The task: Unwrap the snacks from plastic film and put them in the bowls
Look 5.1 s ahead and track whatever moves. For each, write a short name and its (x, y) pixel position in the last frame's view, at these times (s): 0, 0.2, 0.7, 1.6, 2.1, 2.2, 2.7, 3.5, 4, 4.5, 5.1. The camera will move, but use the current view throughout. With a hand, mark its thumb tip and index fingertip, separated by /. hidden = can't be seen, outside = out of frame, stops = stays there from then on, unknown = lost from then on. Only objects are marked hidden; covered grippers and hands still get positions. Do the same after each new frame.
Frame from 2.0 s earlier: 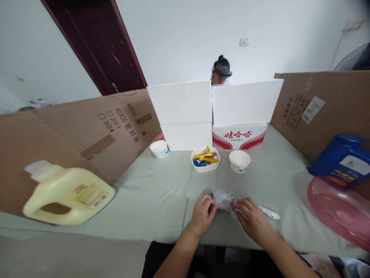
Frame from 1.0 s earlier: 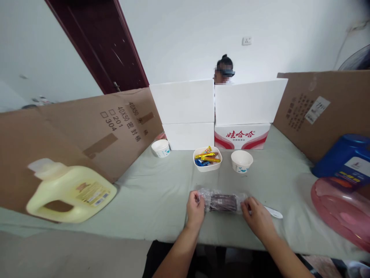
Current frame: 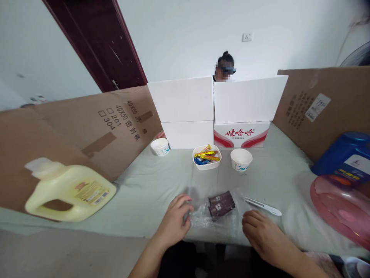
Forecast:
dark brown snack packet: (221, 205) (221, 205) (221, 205) (228, 204) (215, 157) (216, 157) (212, 159) stops
clear plastic film: (217, 215) (219, 218) (220, 218) (219, 211) (219, 211) (219, 211) (219, 211) (227, 216) (228, 217) (232, 222) (230, 223)
left hand: (191, 218)/(198, 216) (213, 228)/(225, 223) (212, 230)/(209, 202) (220, 209)/(226, 197) (212, 161)/(214, 151) (213, 160)/(216, 152) (197, 263)/(206, 223) (201, 210)/(195, 204) (197, 215)/(199, 204) (223, 259)/(223, 211) (211, 245)/(218, 224)
right hand: (247, 230)/(245, 238) (243, 242)/(239, 248) (240, 215)/(241, 194) (233, 214)/(232, 194) (231, 214)/(229, 200) (231, 214)/(229, 201) (245, 243)/(238, 217) (252, 216)/(250, 207) (254, 215)/(252, 203) (258, 221)/(249, 205) (244, 248)/(235, 214)

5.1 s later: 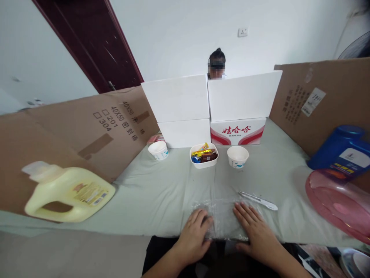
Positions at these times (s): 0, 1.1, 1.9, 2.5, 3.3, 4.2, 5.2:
clear plastic film: (223, 219) (226, 213) (227, 218) (214, 208) (218, 212) (218, 209) (218, 212)
left hand: (208, 241)/(215, 220) (215, 218)/(218, 205) (218, 226)/(220, 209) (206, 201)/(214, 198) (215, 210)/(218, 203) (234, 221)/(232, 200) (204, 208)/(200, 201)
right hand: (240, 242)/(231, 210) (234, 223)/(231, 207) (239, 224)/(228, 213) (229, 217)/(222, 205) (224, 223)/(226, 200) (239, 203)/(236, 198) (224, 238)/(225, 216)

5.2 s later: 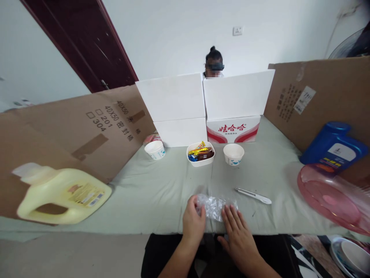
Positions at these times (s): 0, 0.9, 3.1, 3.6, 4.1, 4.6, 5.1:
clear plastic film: hidden hidden hidden hidden (155, 145) (157, 145) (163, 152)
green-ended wafer packet: hidden hidden hidden hidden (155, 146) (157, 145) (163, 152)
film-wrapped green and brown wafer packet: hidden hidden hidden hidden (142, 167) (144, 177) (144, 177)
film-wrapped pink and white packet: hidden hidden hidden hidden (167, 165) (167, 178) (167, 178)
film-wrapped pale pink snack: (151, 138) (151, 138) hidden hidden (145, 153) (148, 156) (151, 161)
left hand: (201, 204)/(198, 198) (216, 204)/(212, 196) (163, 136)/(158, 131) unknown
right hand: (221, 232)/(222, 211) (231, 202)/(231, 203) unknown

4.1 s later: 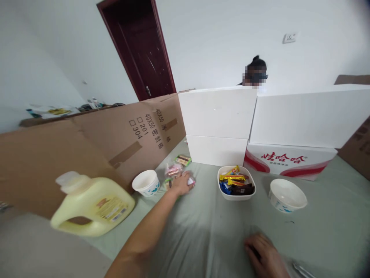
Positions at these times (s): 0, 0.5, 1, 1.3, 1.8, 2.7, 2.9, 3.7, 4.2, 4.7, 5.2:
clear plastic film: (183, 160) (185, 160) (189, 167) (196, 177) (200, 181) (261, 254) (266, 254) (261, 260) (262, 259) (257, 254) (260, 258)
green-ended wafer packet: (183, 161) (185, 160) (189, 168) (197, 178) (200, 182) (261, 255) (267, 259) (261, 261) (262, 261) (258, 256) (261, 260)
film-wrapped green and brown wafer packet: (168, 185) (168, 201) stops
film-wrapped pink and white packet: (190, 181) (189, 197) stops
film-wrapped pale pink snack: (173, 170) (178, 177) (183, 186) stops
white utility knife: (306, 273) (306, 273) (306, 273) (306, 273) (306, 273) (306, 273) (306, 273) (306, 273) outside (275, 272) outside
left hand: (193, 186)/(192, 176) (189, 161)/(182, 156) (193, 172)/(190, 165) (197, 184)/(197, 173) (198, 190)/(202, 180) (259, 261)/(252, 238) (259, 262)/(261, 240) outside/(276, 272) (266, 273)/(271, 268) (266, 275)/(267, 271) (260, 269)/(266, 268)
right hand: (246, 246)/(244, 249) (246, 246)/(244, 251) (246, 245)/(244, 250) (247, 245)/(245, 250) (249, 246)/(245, 249) (277, 276)/(265, 252) outside/(260, 256) outside/(283, 265) outside/(318, 277) (279, 274)/(266, 261) outside

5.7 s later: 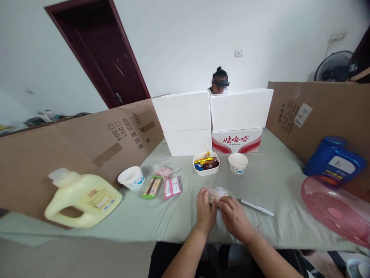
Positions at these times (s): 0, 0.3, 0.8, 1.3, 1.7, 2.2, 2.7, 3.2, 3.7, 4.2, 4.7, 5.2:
clear plastic film: (219, 195) (215, 196) (219, 198) (218, 197) (220, 198) (219, 200) (214, 192) (214, 192) (217, 205) (217, 212) (216, 209) (217, 213)
green-ended wafer packet: (219, 195) (217, 198) (220, 198) (222, 198) (222, 198) (218, 196) (205, 159) stops
left hand: (213, 199)/(209, 191) (208, 197)/(206, 190) (192, 195)/(190, 193) (213, 202)/(218, 198) (211, 196)/(209, 190) (205, 203)/(207, 190) (208, 204)/(211, 195) (208, 202)/(210, 196) (197, 220)/(202, 220) (189, 218)/(187, 218) (189, 210)/(189, 196) (219, 226)/(222, 209)
right hand: (223, 209)/(214, 202) (226, 206)/(219, 199) (251, 201)/(249, 198) (237, 195)/(229, 190) (229, 206)/(226, 191) (227, 205)/(221, 190) (209, 166)/(208, 156) (209, 180)/(209, 175) (242, 217)/(233, 216) (246, 221)/(246, 229) (242, 208)/(239, 203) (241, 206)/(238, 201)

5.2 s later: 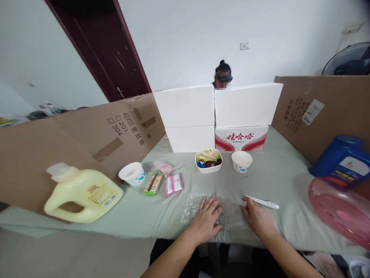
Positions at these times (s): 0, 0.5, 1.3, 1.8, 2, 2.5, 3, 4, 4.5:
clear plastic film: (220, 212) (220, 214) (218, 207) (218, 202) (218, 204) (217, 203) (214, 202) (225, 204) (226, 208)
left hand: (222, 225)/(225, 208) (219, 228)/(218, 200) (189, 215)/(192, 214) (190, 199)/(192, 198) (195, 200)/(197, 194) (204, 212)/(202, 195) (193, 199)/(192, 199) (218, 211)/(222, 204) (217, 213)/(224, 210)
right hand: (244, 206)/(242, 200) (220, 227)/(221, 206) (248, 214)/(244, 215) (244, 199)/(242, 199) (240, 200)/(237, 197) (230, 220)/(233, 201) (214, 233)/(211, 208) (241, 207)/(240, 204) (242, 207)/(242, 211)

